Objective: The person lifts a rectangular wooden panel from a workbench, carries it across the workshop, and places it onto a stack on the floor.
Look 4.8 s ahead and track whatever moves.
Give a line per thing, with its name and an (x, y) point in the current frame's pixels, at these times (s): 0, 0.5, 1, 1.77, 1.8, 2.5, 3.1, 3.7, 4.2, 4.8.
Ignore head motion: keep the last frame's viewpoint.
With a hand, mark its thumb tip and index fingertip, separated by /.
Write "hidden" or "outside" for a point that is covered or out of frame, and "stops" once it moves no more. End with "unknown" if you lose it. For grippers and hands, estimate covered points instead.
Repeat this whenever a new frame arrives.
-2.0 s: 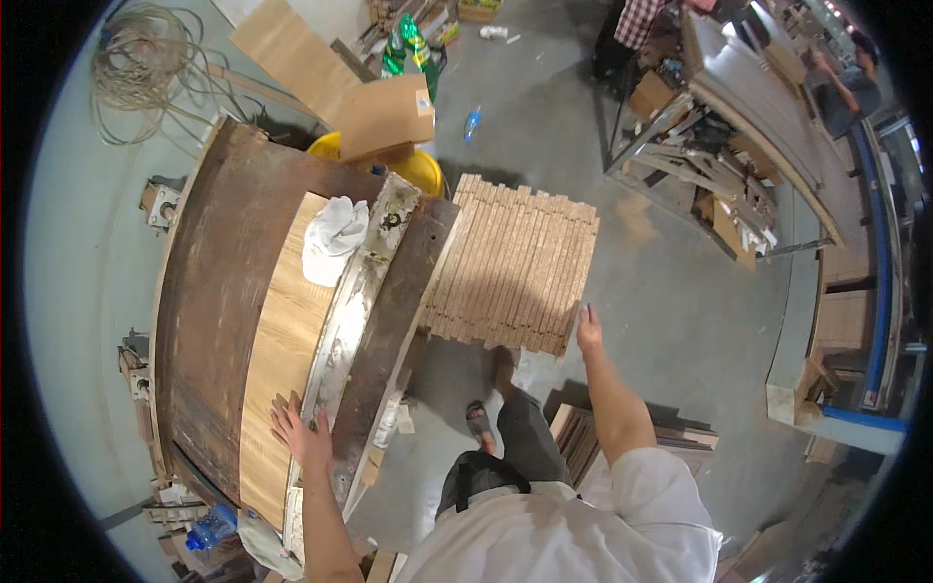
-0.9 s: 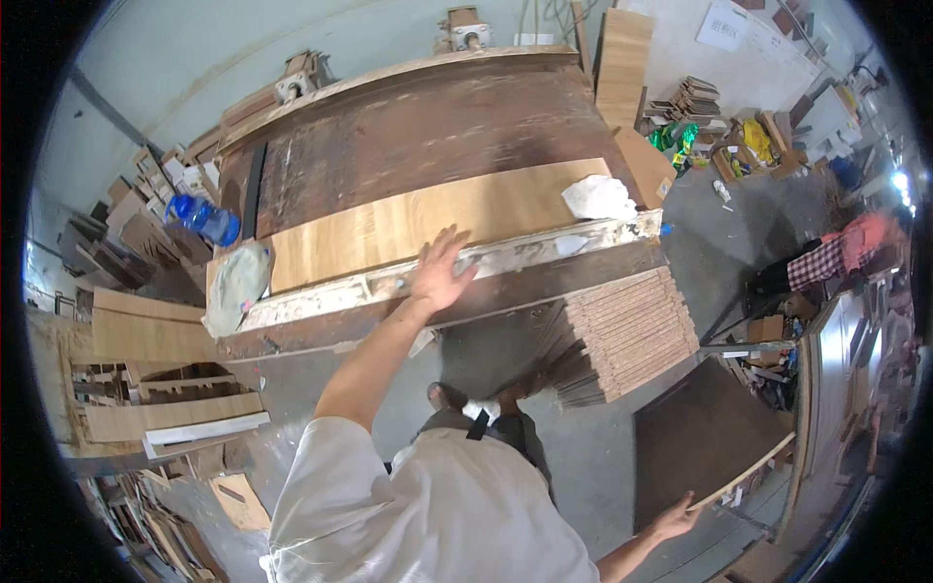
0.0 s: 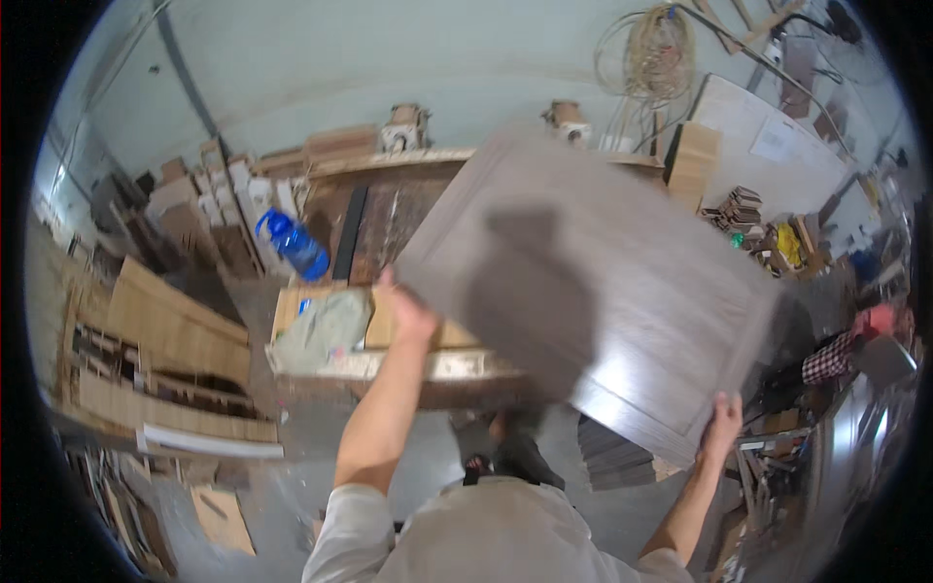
gray-brown wooden door panel: (590, 284) (501, 274) (499, 244) (496, 259) (496, 258) (498, 256) (497, 259) (503, 252) (513, 276) (529, 375)
left hand: (391, 263)/(419, 247) (366, 274)/(365, 274) (410, 259)/(389, 250) (409, 235)/(396, 223) (408, 234)/(396, 223) (406, 234)/(394, 224) (408, 234)/(396, 223) (402, 217)/(383, 225) (346, 262)/(358, 268) (399, 403)/(386, 376)
right hand: (720, 395)/(729, 385) (622, 263)/(624, 256) (602, 244)/(613, 232) (598, 231)/(608, 223) (598, 231)/(608, 223) (598, 228)/(607, 220) (599, 228)/(609, 220) (606, 220)/(614, 212) (688, 244)/(682, 243) (674, 408)/(661, 403)

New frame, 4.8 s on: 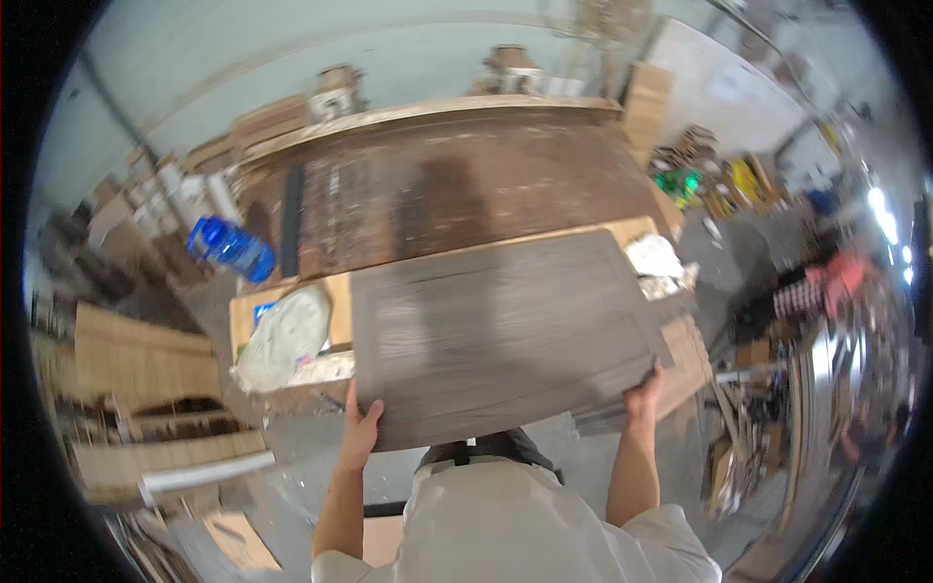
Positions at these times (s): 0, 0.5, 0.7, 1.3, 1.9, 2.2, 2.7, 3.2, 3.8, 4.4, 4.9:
gray-brown wooden door panel: (503, 338) (487, 314) (492, 314) (599, 403) (541, 549) (539, 565) (537, 565) (537, 565) (537, 565) hidden hidden
gray-brown wooden door panel: hidden hidden hidden hidden hidden hidden hidden hidden (666, 405) (667, 436) (775, 409)
left hand: (381, 402)/(360, 374) (385, 315)/(368, 281) (394, 254)/(375, 241) (604, 298)/(593, 305) (614, 540)/(605, 525) (608, 551)/(600, 537) (572, 513)/(581, 490) (599, 382)/(608, 362) (568, 313)/(562, 275) (583, 318)/(568, 282) (606, 306)/(588, 283)
right hand: (657, 358)/(642, 353) (579, 387)/(568, 383) (577, 387)/(565, 380) (616, 514)/(612, 498) outside/(486, 580) outside (478, 543)/(472, 536) (568, 516)/(563, 515) (665, 409)/(656, 411) (672, 446)/(673, 455) (763, 470)/(762, 474)

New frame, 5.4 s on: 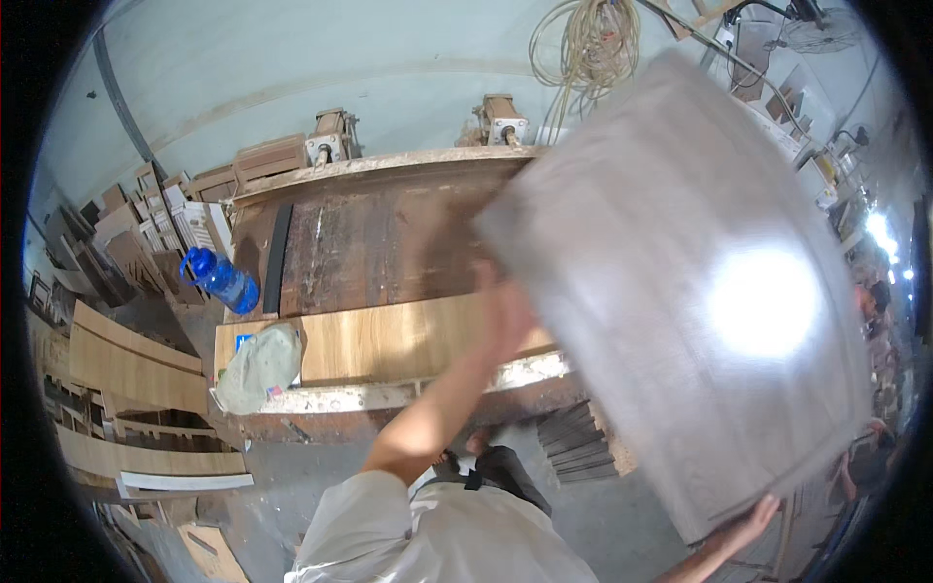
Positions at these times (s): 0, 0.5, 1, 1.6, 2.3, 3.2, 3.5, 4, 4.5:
gray-brown wooden door panel: (685, 291) (458, 302) (440, 244) (442, 251) (439, 254) (437, 255) (438, 258) (440, 225) (456, 358)
left hand: (487, 265)/(531, 269) (295, 316)/(304, 325) (327, 284)/(314, 288) (336, 273)/(321, 258) (338, 258)/(326, 249) (338, 258)/(326, 250) (336, 262)/(323, 254) (299, 226)/(301, 240) (302, 379)/(310, 374)
right hand: (771, 495)/(776, 492) (585, 298)/(589, 286) (540, 244)/(548, 231) (544, 241)/(554, 229) (540, 233)/(550, 225) (539, 234)/(550, 223) (538, 235)/(550, 222) (575, 201)/(582, 200) (683, 352)/(655, 329)

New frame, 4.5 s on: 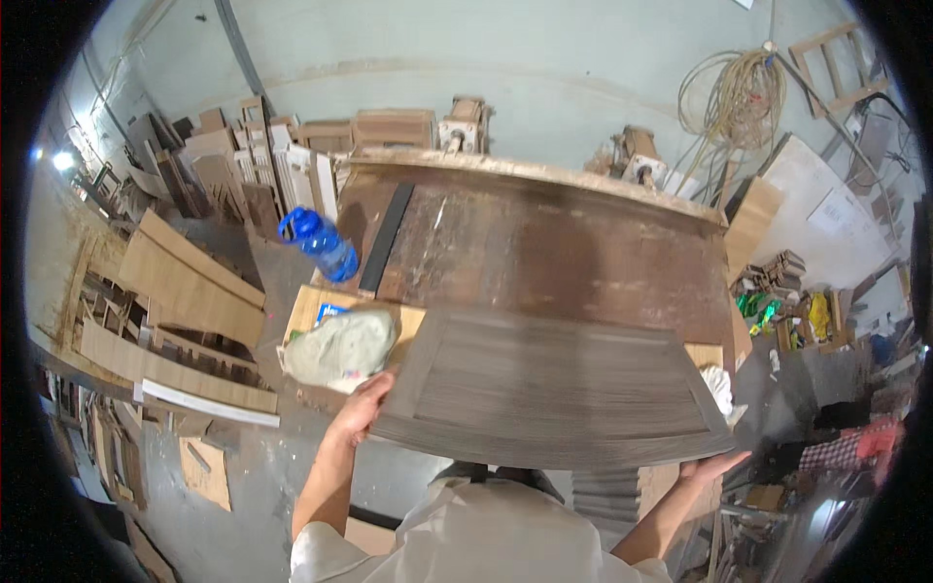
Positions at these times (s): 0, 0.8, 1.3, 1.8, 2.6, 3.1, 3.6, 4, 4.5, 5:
gray-brown wooden door panel: (547, 391) (546, 412) (554, 426) (605, 532) outside outside stops
left hand: (390, 375)/(397, 369) (400, 461)/(395, 455) (475, 331)/(459, 313) (633, 425)/(620, 417) outside outside (526, 496)/(524, 486) (584, 501)/(581, 497) (630, 406)/(643, 376) (622, 416)/(633, 377)
right hand: (746, 447)/(730, 418) (619, 492)/(605, 481) (568, 495)/(554, 486) outside/(559, 581) outside outside (449, 574)/(443, 568) outside (587, 556)/(578, 554) (663, 520)/(656, 520)

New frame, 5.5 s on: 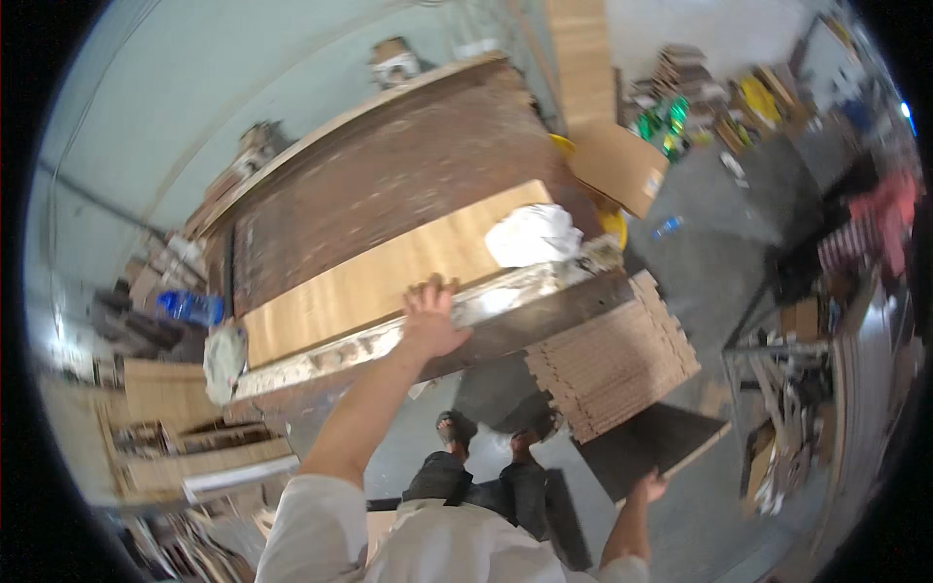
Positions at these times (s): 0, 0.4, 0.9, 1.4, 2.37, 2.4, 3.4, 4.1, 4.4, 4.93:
gray-brown wooden door panel: (649, 449) (699, 485) (657, 261) (324, 248) (344, 208) (343, 208) (337, 207) (334, 210) (338, 213) (313, 194)
left hand: (467, 332)/(449, 281) (482, 326)/(465, 282) (362, 276)/(411, 276) (215, 310)/(237, 305) (273, 291)/(260, 278) (273, 287)/(259, 275) (268, 258)/(260, 254) (268, 259)/(260, 256) (271, 260)/(262, 253) (235, 251)/(237, 250)
right hand: (660, 471)/(658, 476) (664, 551)/(677, 545) outside (474, 258)/(490, 235) (440, 190)/(451, 172) (441, 188)/(452, 171) (429, 169)/(443, 153) (431, 170)/(443, 152) (437, 171)/(449, 152) (438, 131)/(457, 121)

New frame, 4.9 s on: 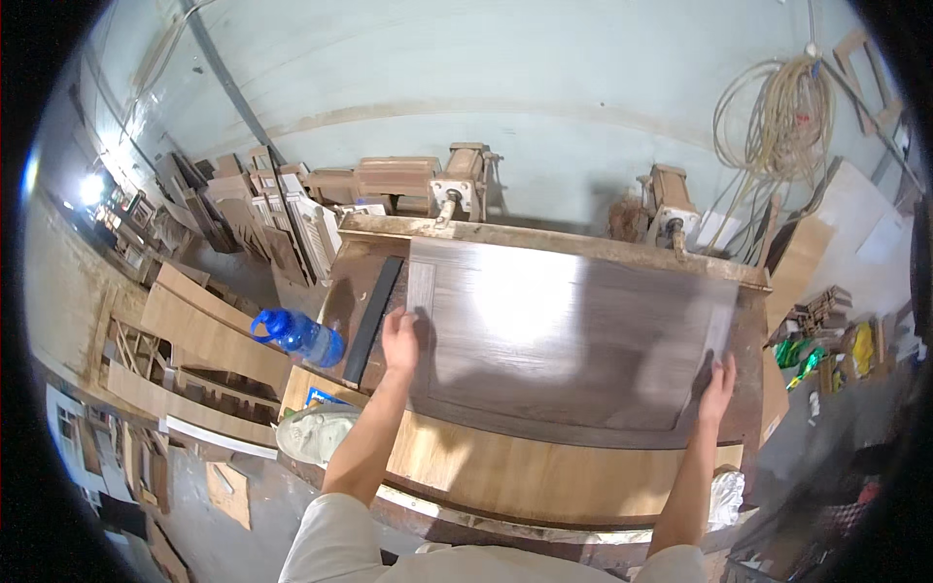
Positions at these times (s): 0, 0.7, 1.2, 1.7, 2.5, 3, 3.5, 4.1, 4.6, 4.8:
gray-brown wooden door panel: (566, 343) (520, 519) (532, 520) (540, 518) (542, 511) (539, 514) (547, 531) outside outside outside
left hand: (407, 319)/(405, 312) (364, 495)/(377, 487) (370, 510)/(369, 488) (465, 423)/(461, 401) (469, 421)/(456, 405) (470, 422)/(459, 405) (476, 442)/(476, 428) outside outside outside
right hand: (716, 365)/(725, 354) outside/(679, 558) (574, 582)/(567, 578) (546, 579)/(543, 565) (639, 565)/(627, 570) (613, 568)/(616, 570) (490, 570)/(487, 562) outside outside outside

